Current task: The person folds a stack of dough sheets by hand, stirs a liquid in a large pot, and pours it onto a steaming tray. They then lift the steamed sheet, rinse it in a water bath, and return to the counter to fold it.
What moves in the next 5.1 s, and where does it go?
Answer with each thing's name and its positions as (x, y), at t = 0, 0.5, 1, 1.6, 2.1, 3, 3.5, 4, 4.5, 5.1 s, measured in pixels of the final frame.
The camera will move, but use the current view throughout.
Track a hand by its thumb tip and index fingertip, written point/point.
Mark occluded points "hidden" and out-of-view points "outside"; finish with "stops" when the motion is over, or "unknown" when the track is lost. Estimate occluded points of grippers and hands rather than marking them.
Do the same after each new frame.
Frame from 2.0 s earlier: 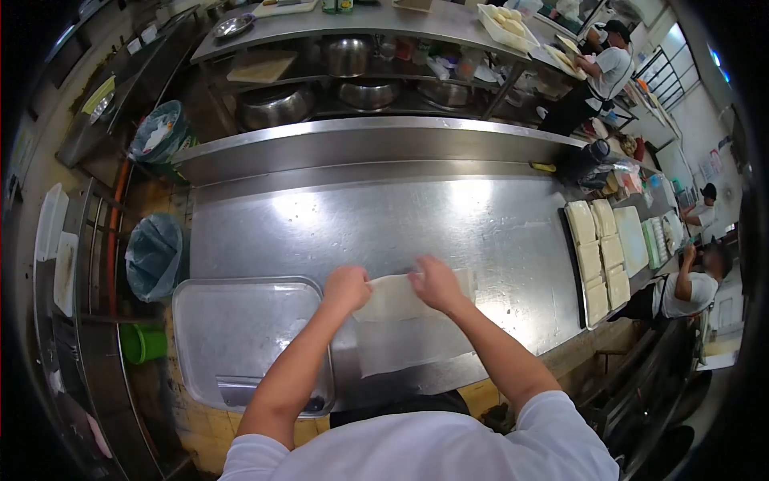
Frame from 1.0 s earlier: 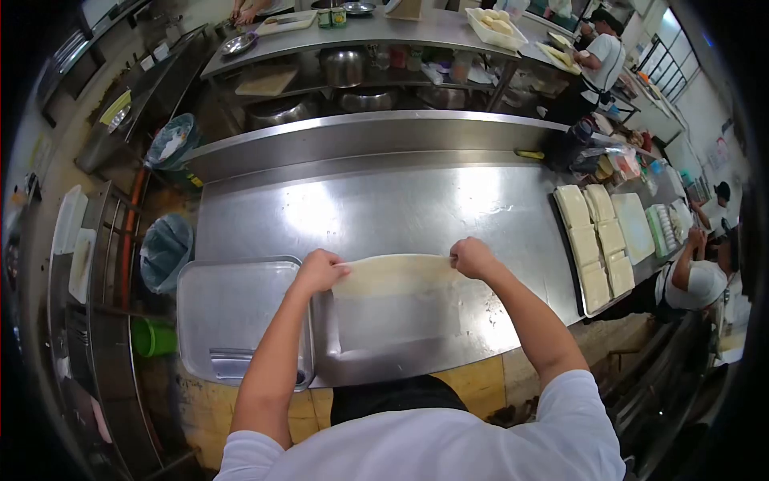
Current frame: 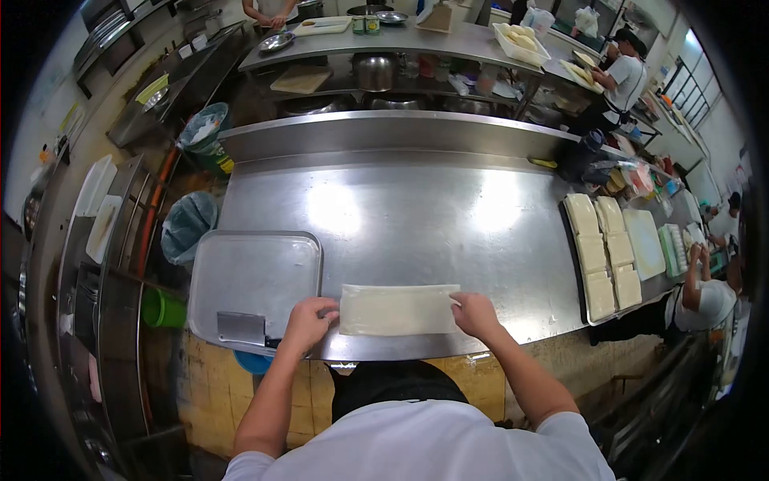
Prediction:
folded rice noodle sheet: (398, 310) (403, 310) (393, 312) (429, 313) (427, 300) (190, 271) (271, 280) (267, 279) (272, 279) (255, 277)
left hand: (335, 314)/(334, 305) (335, 293)/(332, 284) (353, 301)/(350, 302) (399, 288)/(389, 293) (422, 262)/(410, 267) (210, 243)/(208, 242) (229, 253)/(229, 252) (226, 263)/(219, 266) (225, 257)/(223, 260) (203, 258)/(202, 258)
right hand: (455, 306)/(453, 297) (347, 291)/(352, 287) (391, 304)/(392, 298) (462, 341)/(462, 334) (447, 330)/(447, 324) (254, 268)/(259, 268) (300, 267)/(299, 265) (299, 272)/(299, 268) (305, 278)/(306, 269) (289, 276)/(290, 267)

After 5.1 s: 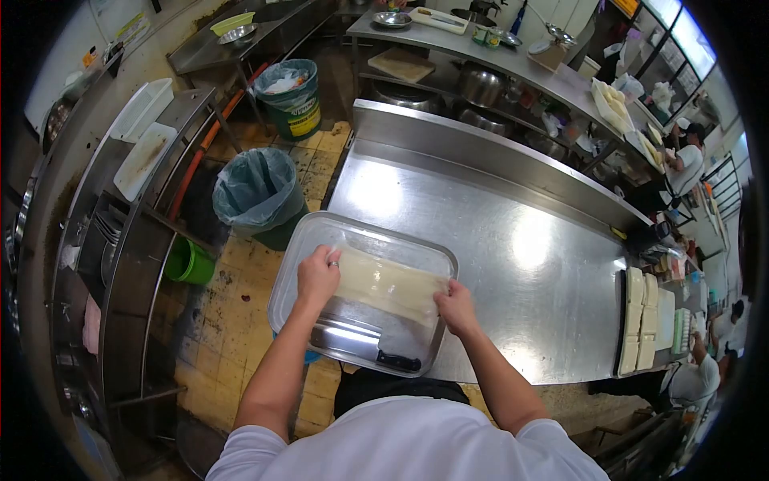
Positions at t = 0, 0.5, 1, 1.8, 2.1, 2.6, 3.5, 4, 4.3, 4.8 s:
left hand: (336, 254)/(331, 251) (320, 269)/(312, 258) (409, 311)/(408, 294) (553, 454)/(563, 444) outside outside outside stops
right hand: (436, 296)/(434, 285) (450, 300)/(454, 283) (437, 334)/(443, 317) (561, 457)/(557, 455) outside unknown

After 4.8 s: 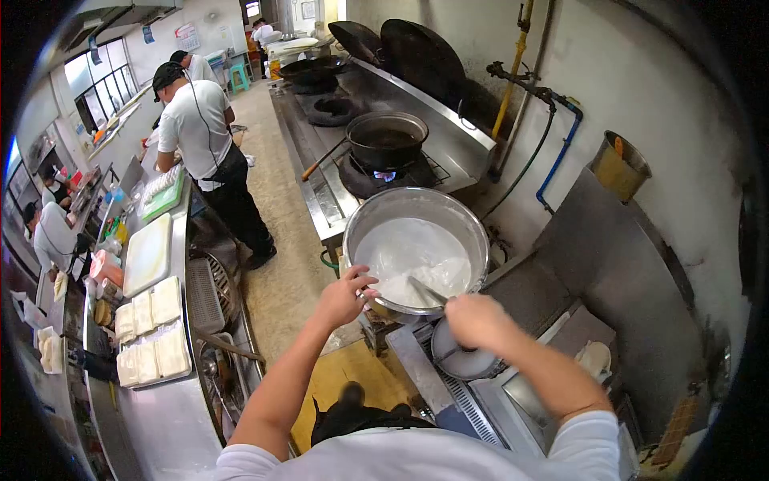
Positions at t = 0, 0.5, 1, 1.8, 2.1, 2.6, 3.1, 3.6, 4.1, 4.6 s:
long-handled metal ladle: (428, 291) (453, 282) (420, 277) (415, 277) (444, 288) (425, 274) (418, 298) (444, 292) (419, 292) (428, 272)
right hand: (459, 320)/(462, 323) (488, 306)/(488, 306) (439, 321)/(447, 311) (433, 322)/(441, 313) (469, 313)/(472, 313) (441, 321)/(452, 309) (444, 315)/(456, 319) (469, 314)/(480, 316) (437, 314)/(444, 330) (450, 338)/(446, 338)

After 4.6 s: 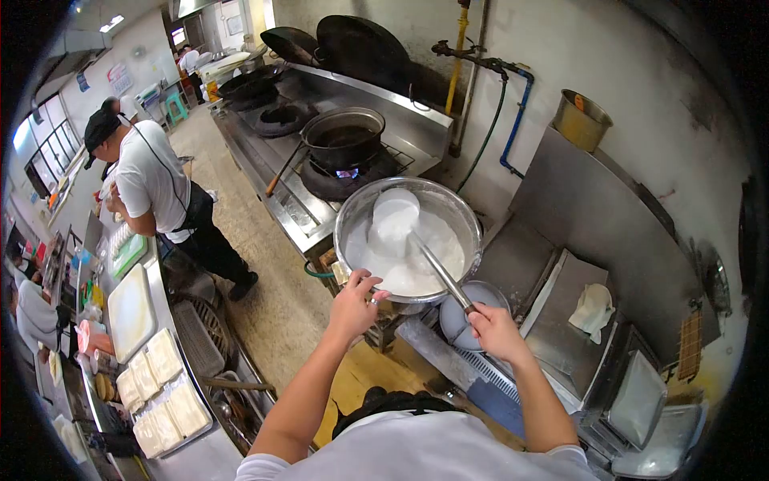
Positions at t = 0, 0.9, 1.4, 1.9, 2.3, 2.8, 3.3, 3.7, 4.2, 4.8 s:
long-handled metal ladle: (430, 257) (428, 265) (434, 295) (432, 261) (451, 275) (421, 277) (425, 262) (436, 262) (443, 281) (428, 295)
left hand: (385, 292)/(378, 282) (385, 294)/(377, 284) (384, 294)/(377, 282) (382, 294)/(376, 283) (382, 294)/(376, 284) (383, 295)/(376, 284) (383, 294)/(377, 285) (383, 295)/(378, 286) (385, 294)/(380, 278) (534, 381)/(536, 366)
right hand: (471, 315)/(465, 316) (473, 318)/(480, 308) (487, 316)/(494, 309) (464, 301)/(467, 284) (485, 282)/(494, 285) (446, 296)/(453, 311) (455, 330)/(453, 325) (456, 346)/(469, 329) (455, 305)/(465, 281) (588, 353)/(595, 344)

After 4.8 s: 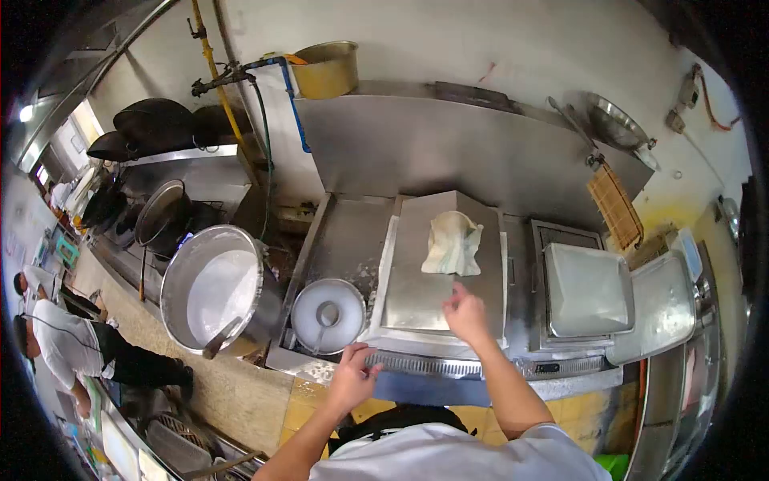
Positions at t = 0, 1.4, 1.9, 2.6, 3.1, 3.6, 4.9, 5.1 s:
steel steamer lid with towel on its handle: (445, 257) (328, 305) outside outside outside stops
left hand: (380, 367)/(375, 351) (328, 459)/(313, 447) outside outside outside outside (443, 479)/(433, 470) (493, 449)/(486, 438)
right hand: (443, 304)/(453, 286) (369, 354)/(385, 334) outside outside outside outside (451, 468)/(451, 458) (495, 437)/(495, 429)

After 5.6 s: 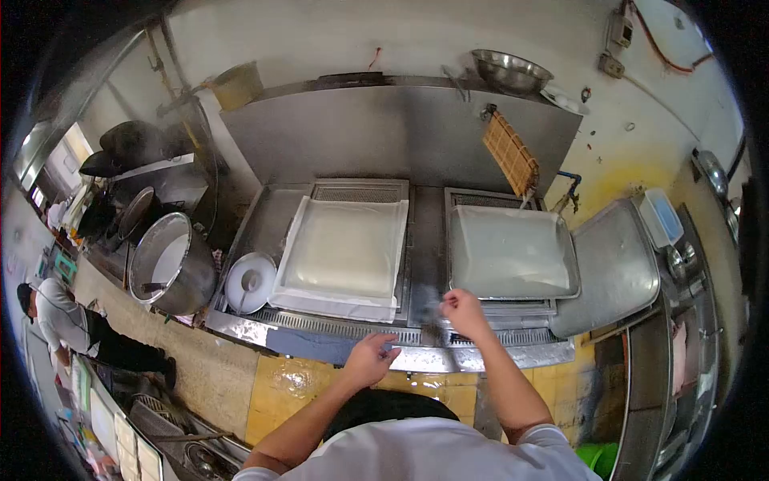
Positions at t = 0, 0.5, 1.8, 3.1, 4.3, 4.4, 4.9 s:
white steaming cloth with rice sheet: (344, 254) (344, 254) (345, 250) (184, 469) hidden hidden outside
left hand: (398, 351)/(395, 338) (318, 281)/(315, 273) (289, 193)/(290, 190) unknown
right hand: (442, 304)/(446, 300) (461, 274)/(467, 273) (409, 195)/(412, 194) (110, 408)/(104, 405) unknown

